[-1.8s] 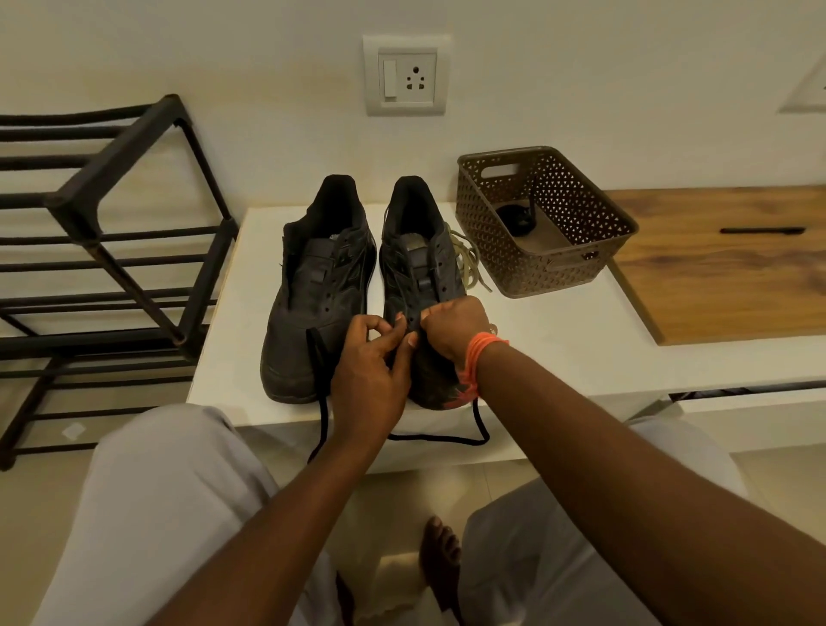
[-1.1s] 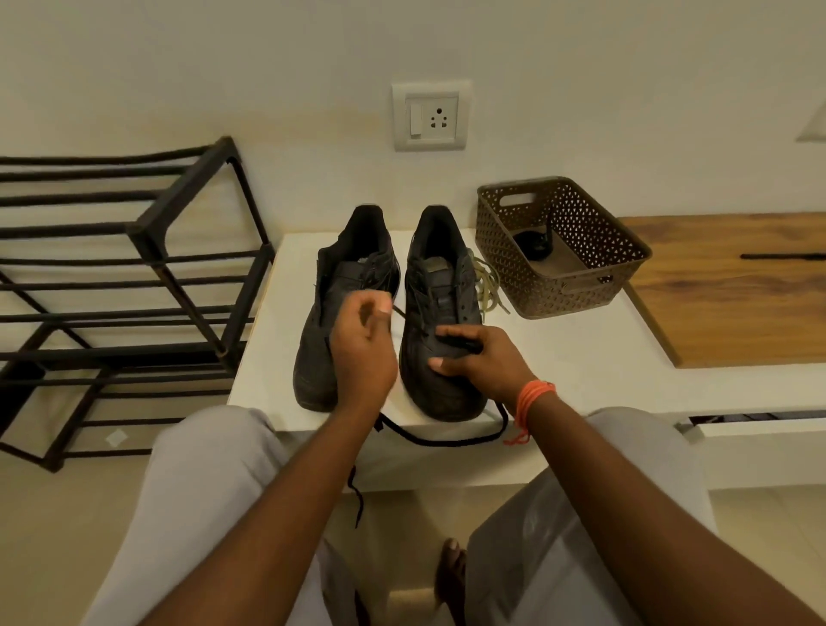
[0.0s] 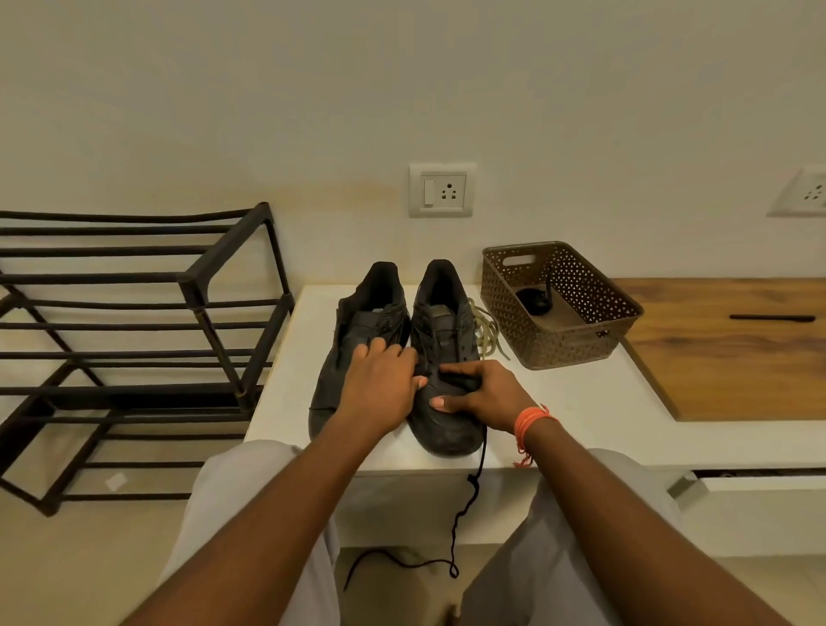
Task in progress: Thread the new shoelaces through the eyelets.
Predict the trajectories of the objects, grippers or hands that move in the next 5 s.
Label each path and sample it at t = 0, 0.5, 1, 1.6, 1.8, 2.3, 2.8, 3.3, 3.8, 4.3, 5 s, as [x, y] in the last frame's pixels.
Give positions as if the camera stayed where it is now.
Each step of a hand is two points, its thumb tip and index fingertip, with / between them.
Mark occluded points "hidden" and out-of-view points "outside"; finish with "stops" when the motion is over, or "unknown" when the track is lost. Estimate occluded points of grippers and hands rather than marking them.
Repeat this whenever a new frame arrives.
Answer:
black sneaker: [447, 354] [437, 334] [434, 336] [437, 319] [437, 319] [437, 319] [437, 319] [437, 319] [437, 319] [451, 329] [459, 326]
black shoelace: [475, 478] [476, 435] [481, 422] [482, 389] [449, 337] [428, 341] [442, 353] [394, 343] [363, 364] [347, 366] [343, 369]
left hand: [426, 367]/[415, 356] [357, 334]/[343, 307] [386, 314]/[387, 320] [414, 341]/[404, 306] [445, 343]/[445, 337] [413, 304]/[417, 325] [451, 345]/[450, 340] [330, 326]/[323, 325] [456, 352]/[461, 328] [437, 350]/[439, 352] [455, 349]/[453, 345]
right hand: [432, 404]/[440, 367] [434, 378]/[437, 347] [456, 369]/[468, 365] [444, 320]/[448, 304] [445, 327]/[449, 313] [461, 348]/[460, 342] [453, 358]/[449, 351] [490, 353]/[496, 357] [463, 357]/[465, 353] [453, 371]/[480, 360] [453, 359]/[475, 354]

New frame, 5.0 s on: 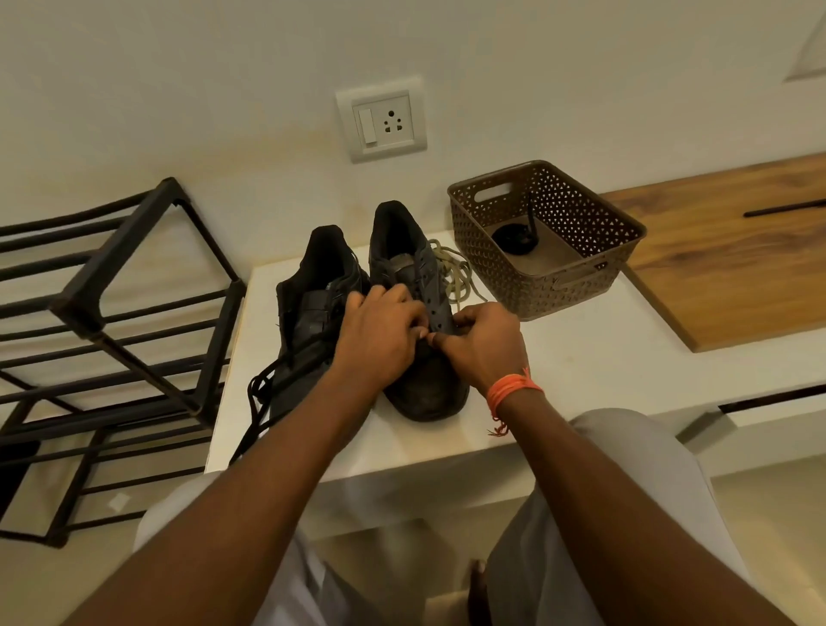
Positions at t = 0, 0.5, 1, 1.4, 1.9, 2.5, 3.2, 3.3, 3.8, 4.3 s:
black sneaker: [416, 303] [422, 303] [453, 305] [474, 325] [447, 306] [463, 316] [449, 305] [453, 305] [453, 302] [469, 301]
black shoelace: [299, 368] [314, 385] [332, 395] [317, 399] [328, 405] [307, 400] [335, 403] stops
left hand: [428, 319]/[426, 314] [436, 323]/[441, 324] [475, 322]/[476, 321] [465, 299]/[458, 287] [481, 326]/[472, 309] [471, 287]/[466, 288] [457, 297]/[458, 306] [462, 301]/[466, 308] [473, 309]/[473, 313] [468, 307]/[473, 308]
right hand: [428, 330]/[454, 318] [447, 337]/[456, 314] [493, 329]/[493, 303] [475, 319]/[489, 306] [485, 310]/[490, 319] [487, 304]/[491, 311] [488, 308]/[489, 318] [488, 307]/[489, 319] [503, 320]/[496, 309] [502, 321]/[497, 307]

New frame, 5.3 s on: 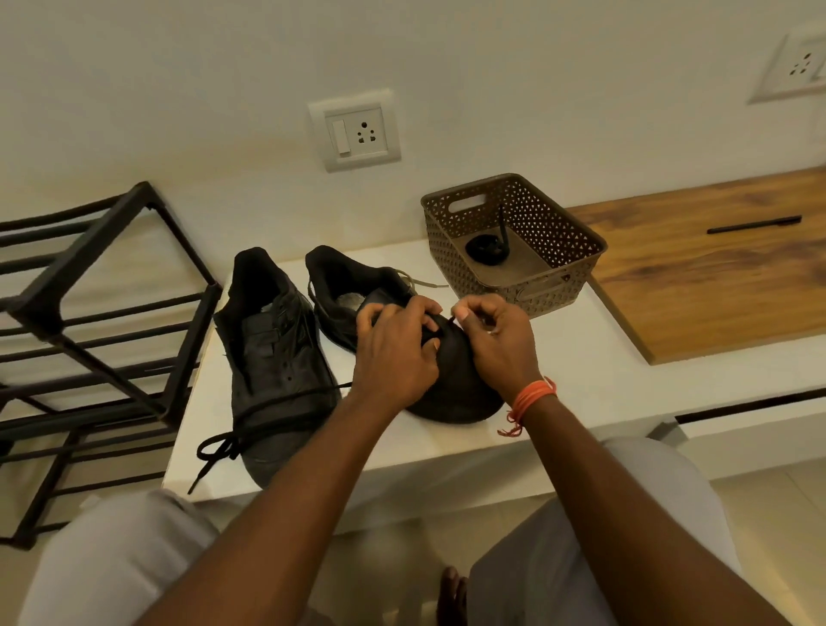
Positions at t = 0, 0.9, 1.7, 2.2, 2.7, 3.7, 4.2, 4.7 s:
black sneaker: [403, 325] [375, 340] [361, 340] [364, 341] [366, 340] [374, 338] stops
black shoelace: [287, 410] [251, 418] [225, 424] [394, 354] [386, 354] [392, 358] [396, 355] [384, 356]
left hand: [435, 334]/[440, 303] [416, 399]/[418, 333] [394, 396]/[363, 307] [394, 400]/[344, 297] [377, 377]/[331, 302] [387, 383]/[359, 320] [375, 369]/[345, 310] [340, 351]/[334, 363]
right hand: [461, 309]/[452, 309] [427, 362]/[455, 366] [387, 348]/[407, 351] [437, 342]/[457, 342] [425, 349]/[434, 355] [413, 355]/[429, 364] [418, 352]/[434, 361] [419, 350]/[435, 350]

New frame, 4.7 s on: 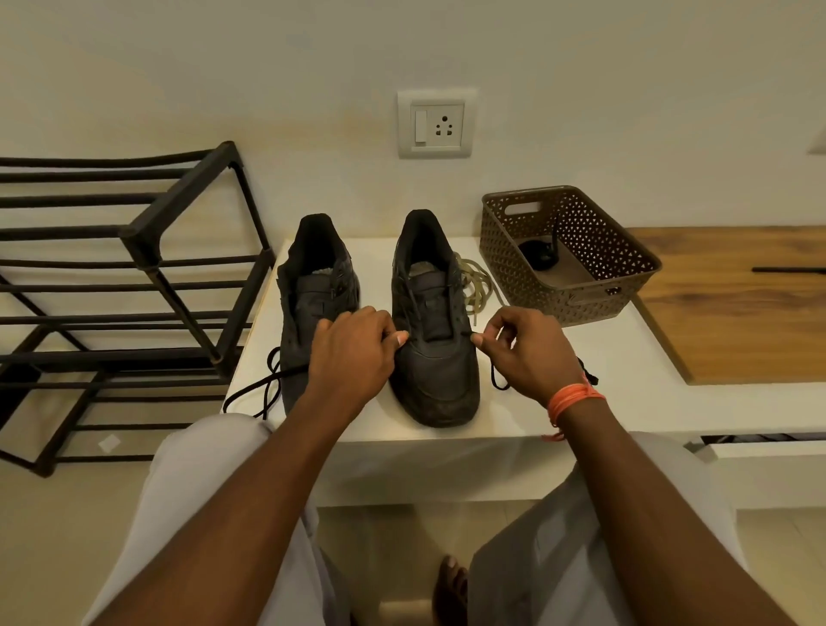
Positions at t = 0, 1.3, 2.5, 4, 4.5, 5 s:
black shoelace: [441, 336] [418, 336] [417, 336] [352, 307] [370, 292] [278, 370]
left hand: [402, 324]/[392, 336] [423, 336]/[401, 318] [412, 322]/[406, 314] [250, 272]/[233, 250] [330, 265]/[332, 251] [394, 317]/[391, 303]
right hand: [475, 335]/[491, 337] [432, 330]/[437, 321] [427, 334]/[441, 332] [425, 363]/[430, 292] stops

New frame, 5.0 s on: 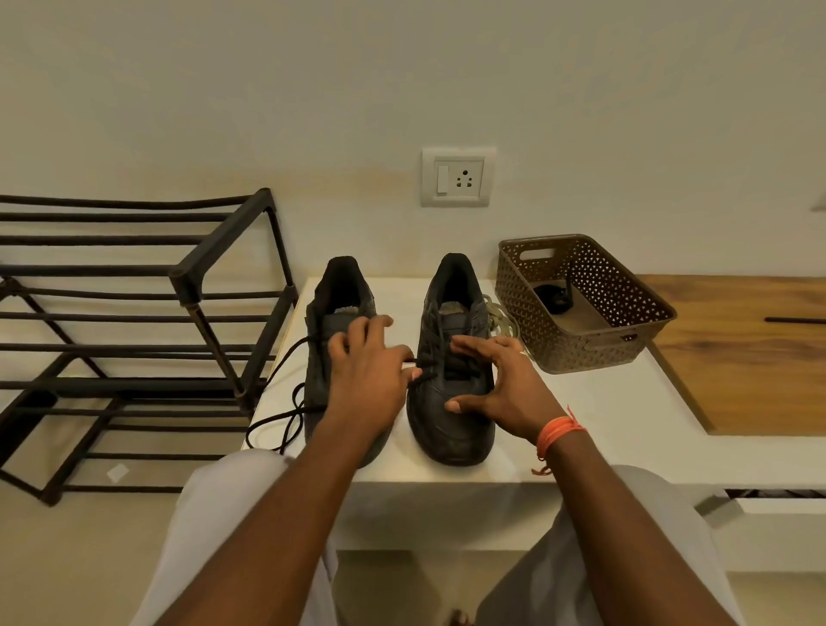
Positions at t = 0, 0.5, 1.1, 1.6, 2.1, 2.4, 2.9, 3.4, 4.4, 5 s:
black sneaker: [450, 359] [453, 358] [457, 357] [457, 357] [457, 357] [457, 357] [457, 357] [457, 357] [462, 350] [463, 344]
black shoelace: [303, 407] [398, 382] [442, 399] [480, 373] [413, 359] [394, 368] [430, 367] [424, 368] [328, 394] [345, 403]
left hand: [417, 357]/[414, 343] [422, 376]/[404, 340] [423, 359]/[436, 344] [433, 376]/[442, 332] [332, 333]/[325, 328] [482, 404]/[486, 372] [428, 362]/[440, 367] [395, 368]/[399, 356] [449, 356]/[447, 358] [467, 358]/[470, 356]
right hand: [447, 406]/[455, 336] [459, 401]/[465, 349] [425, 432]/[416, 436] [498, 360]/[487, 392] [507, 388]/[503, 396] [476, 388]/[471, 380] [483, 381]/[483, 354] [504, 371]/[495, 382] [455, 370]/[488, 364] [474, 361]/[488, 353]

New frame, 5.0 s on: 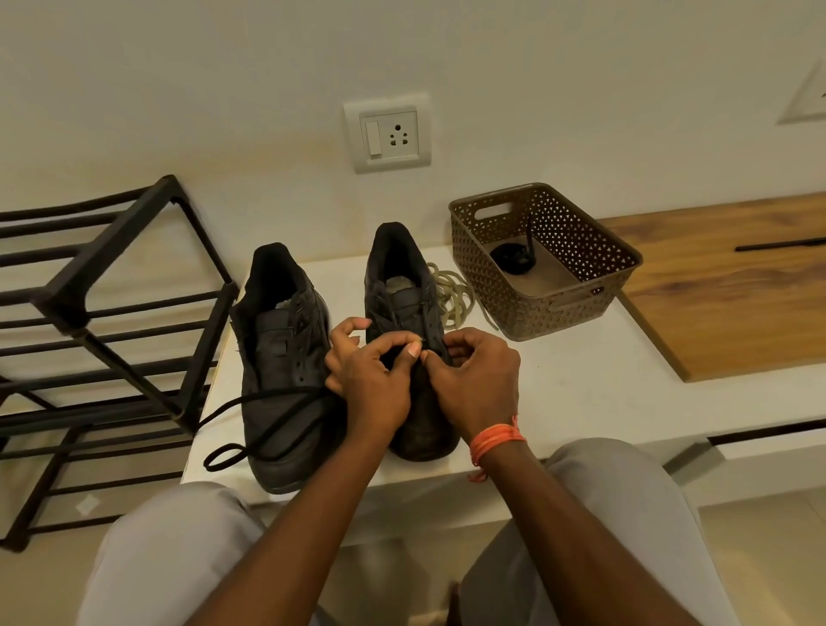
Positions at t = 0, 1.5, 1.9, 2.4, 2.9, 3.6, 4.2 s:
black sneaker: [408, 329] [402, 338] [402, 346] [401, 348] [396, 347] stops
black shoelace: [284, 416] [284, 417] [458, 347] [421, 352] [423, 350] [420, 353] [443, 353]
left hand: [418, 342]/[420, 340] [421, 338]/[417, 323] [414, 352]/[395, 321] [408, 367]/[386, 332] [404, 371]/[387, 326] [397, 377]/[378, 336] [392, 381]/[377, 339]
right hand: [426, 344]/[442, 333] [452, 314]/[446, 316] [512, 373]/[516, 383] [428, 340]/[441, 351] [440, 346]/[450, 333] [431, 338]/[442, 350] [448, 345]/[461, 354]

